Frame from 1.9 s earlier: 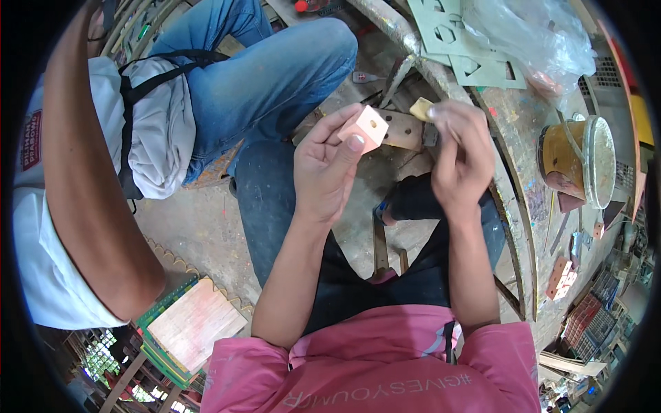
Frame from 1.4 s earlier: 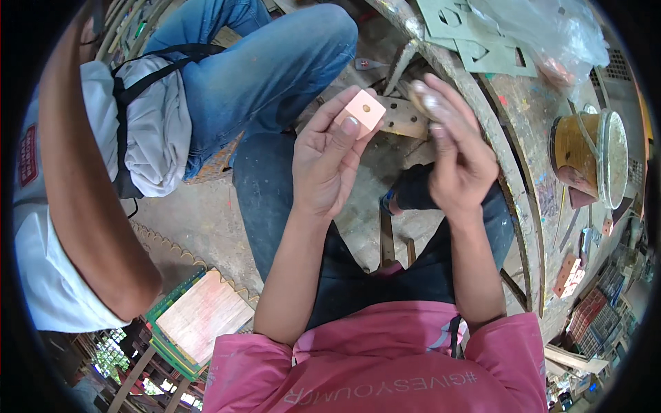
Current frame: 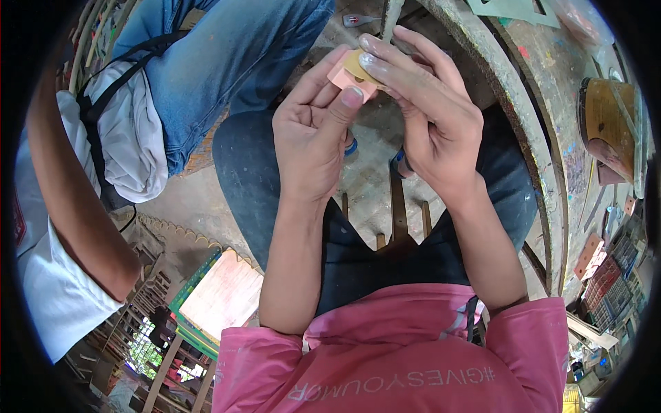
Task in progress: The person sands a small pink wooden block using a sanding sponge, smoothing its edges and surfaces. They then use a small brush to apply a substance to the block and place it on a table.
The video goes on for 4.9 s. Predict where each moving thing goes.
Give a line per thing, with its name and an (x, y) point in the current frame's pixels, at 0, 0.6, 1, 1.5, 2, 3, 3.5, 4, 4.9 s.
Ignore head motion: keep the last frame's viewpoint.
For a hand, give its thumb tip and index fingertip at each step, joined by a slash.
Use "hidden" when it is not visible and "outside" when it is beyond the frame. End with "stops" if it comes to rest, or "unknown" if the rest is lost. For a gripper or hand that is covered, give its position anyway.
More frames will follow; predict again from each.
pink wooden cube with holes: (351, 78) (365, 80) (362, 79) (346, 81) (347, 75) (341, 76) (363, 66) (359, 70) (332, 69)
yellow-backed piece of sandpaper: (364, 70) (425, 58) (409, 61) (365, 65) (376, 78) (369, 76) (384, 61) (375, 64) (361, 76)
left hand: (358, 89)/(343, 51) (357, 84)/(357, 51) (353, 85)/(354, 52) (362, 92)/(340, 66) (355, 82)/(336, 60) (344, 83)/(326, 63) (360, 65)/(356, 57) (359, 67)/(358, 56) (339, 71)/(337, 52)
right hand: (403, 89)/(371, 66) (437, 73)/(422, 48) (415, 81)/(401, 53) (378, 91)/(362, 67) (376, 81)/(360, 63) (368, 76)/(354, 66) (374, 68)/(365, 67) (371, 70)/(354, 50) (371, 78)/(350, 66)

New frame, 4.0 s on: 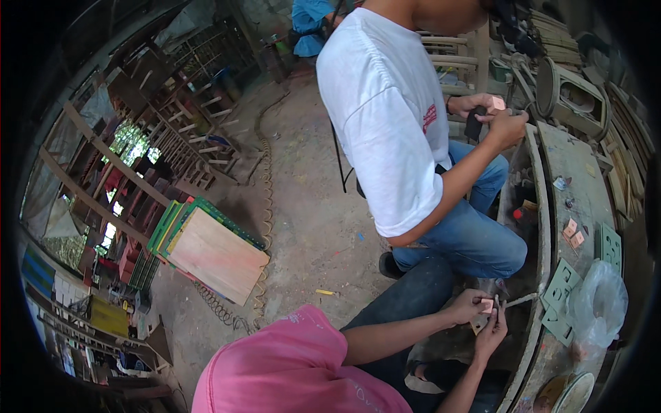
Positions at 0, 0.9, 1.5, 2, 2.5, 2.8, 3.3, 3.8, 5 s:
pink wooden cube with holes: (486, 306) (484, 295) (489, 299) (475, 303) (469, 313) (462, 318) (462, 353) (450, 348) (428, 330)
yellow-backed piece of sandpaper: (496, 310) (490, 308) (497, 310) (512, 323) (478, 343) (489, 350) (513, 361) (486, 352) (442, 355)
left hand: (488, 305)/(492, 301) (486, 299)/(491, 291) (490, 300)/(495, 294) (464, 310)/(481, 287) (465, 328)/(484, 298) (449, 338)/(475, 295) (447, 372)/(484, 321) (437, 363)/(462, 321) (423, 345)/(454, 303)
right hand: (493, 310)/(497, 298) (492, 312)/(492, 302) (495, 312)/(496, 300) (516, 327)/(513, 312) (477, 342)/(477, 324) (488, 347)/(488, 327) (497, 358)/(511, 328) (472, 363)/(474, 352) (452, 351)/(442, 332)

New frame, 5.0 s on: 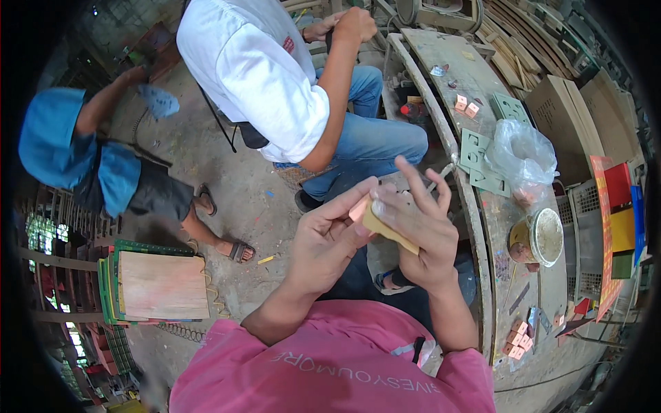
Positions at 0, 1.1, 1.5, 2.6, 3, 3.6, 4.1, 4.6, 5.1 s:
pink wooden cube with holes: (362, 211) (377, 220) (378, 221) (398, 216) (407, 218) (402, 219) (410, 221) (399, 238) (407, 262)
yellow-backed piece of sandpaper: (388, 227) (400, 244) (403, 244) (425, 250) (430, 243) (450, 235) (465, 234) (421, 253) (444, 245)
left hand: (364, 222)/(373, 181) (379, 240)/(383, 200) (382, 242)/(388, 202) (397, 232)/(403, 181) (406, 240)/(424, 193) (402, 232)/(395, 182) (402, 235)/(397, 185) (404, 257)/(408, 213) (401, 276)/(411, 230)
right hand: (396, 221)/(375, 205) (401, 249)/(386, 233) (401, 269)/(382, 252) (437, 239)/(418, 221) (438, 238)/(420, 222) (443, 238)/(445, 217) (447, 246)/(448, 231) (421, 262)/(414, 241) (429, 269)/(417, 259)

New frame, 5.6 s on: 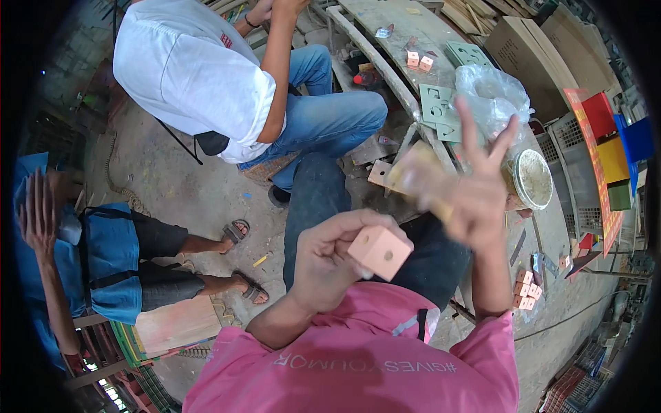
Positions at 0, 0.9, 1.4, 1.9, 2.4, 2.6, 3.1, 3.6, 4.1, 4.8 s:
pink wooden cube with holes: (380, 251) (382, 244) (350, 236) (313, 254) (303, 250) (321, 255) (313, 229) (355, 215) (404, 217) (399, 214)
yellow-backed piece of sandpaper: (420, 181) (425, 230) (438, 247) (388, 261) (326, 274) (366, 251) (398, 224) (444, 223) (391, 254) (464, 232)
left hand: (367, 268)/(383, 219) (370, 261)/(384, 211) (319, 251)/(360, 192) (296, 281)/(315, 206) (316, 278)/(314, 212) (328, 281)/(316, 224) (328, 257)/(294, 205) (369, 250)/(338, 196) (397, 239)/(392, 191) (398, 238)/(390, 184)
right hand: (420, 214)/(409, 206) (414, 268)/(402, 254) (441, 239)/(429, 213) (344, 333)/(320, 272) (353, 264)/(335, 257) (368, 247)/(341, 232) (415, 230)/(389, 218) (437, 222)/(433, 199) (433, 249)/(403, 238) (482, 238)/(461, 229)

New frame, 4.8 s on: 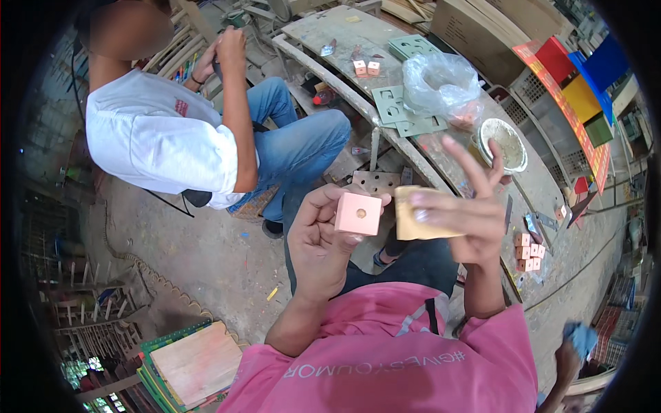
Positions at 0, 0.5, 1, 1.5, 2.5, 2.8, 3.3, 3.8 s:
pink wooden cube with holes: (358, 214) (367, 208) (370, 202) (373, 197) (418, 226) (417, 232) (432, 228) (446, 223)
yellow-backed piece of sandpaper: (423, 214) (407, 226) (437, 223) (467, 218) (456, 223) (474, 224) (454, 236) (491, 215)
left hand: (360, 234)/(346, 190) (372, 238)/(369, 192) (394, 229)/(375, 196) (384, 212)/(363, 185) (422, 237)/(415, 202) (421, 247)/(414, 205) (441, 246)/(444, 215) (442, 241)/(439, 191)
right hand: (443, 214)/(418, 212) (436, 222)/(420, 217) (450, 232)/(440, 236) (474, 223)/(465, 223) (462, 228)/(457, 218) (481, 226)/(483, 205) (471, 239)/(466, 227) (493, 219)/(487, 205)

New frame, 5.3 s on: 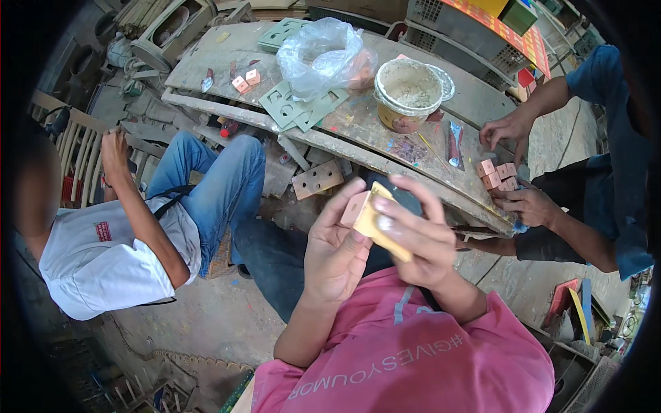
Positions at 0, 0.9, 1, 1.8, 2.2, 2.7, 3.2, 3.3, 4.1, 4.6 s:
pink wooden cube with holes: (356, 212) (358, 227) (366, 232) (360, 231) (377, 249) (378, 250) (361, 223) (366, 221) (412, 217) (488, 151)
yellow-backed piece of sandpaper: (382, 223) (388, 228) (393, 215) (398, 250) (398, 194) (406, 212) (398, 231) (420, 208) (421, 187) hidden
left hand: (353, 229)/(348, 181) (371, 249)/(375, 203) (370, 251)/(373, 204) (352, 250)/(359, 202) (341, 255)/(387, 218) (382, 263)/(362, 197) (365, 241)/(352, 194) (363, 239)/(355, 194) (405, 223)/(408, 188) (485, 156)/(490, 148)
right hand: (386, 233)/(378, 218) (404, 228)/(378, 234) (401, 233)/(377, 238) (397, 229)/(388, 222) (404, 212)/(390, 197) (415, 226)/(395, 222) (411, 222)/(392, 213) (421, 211)/(390, 206) (427, 200)/(416, 192) (400, 223)/(398, 214)

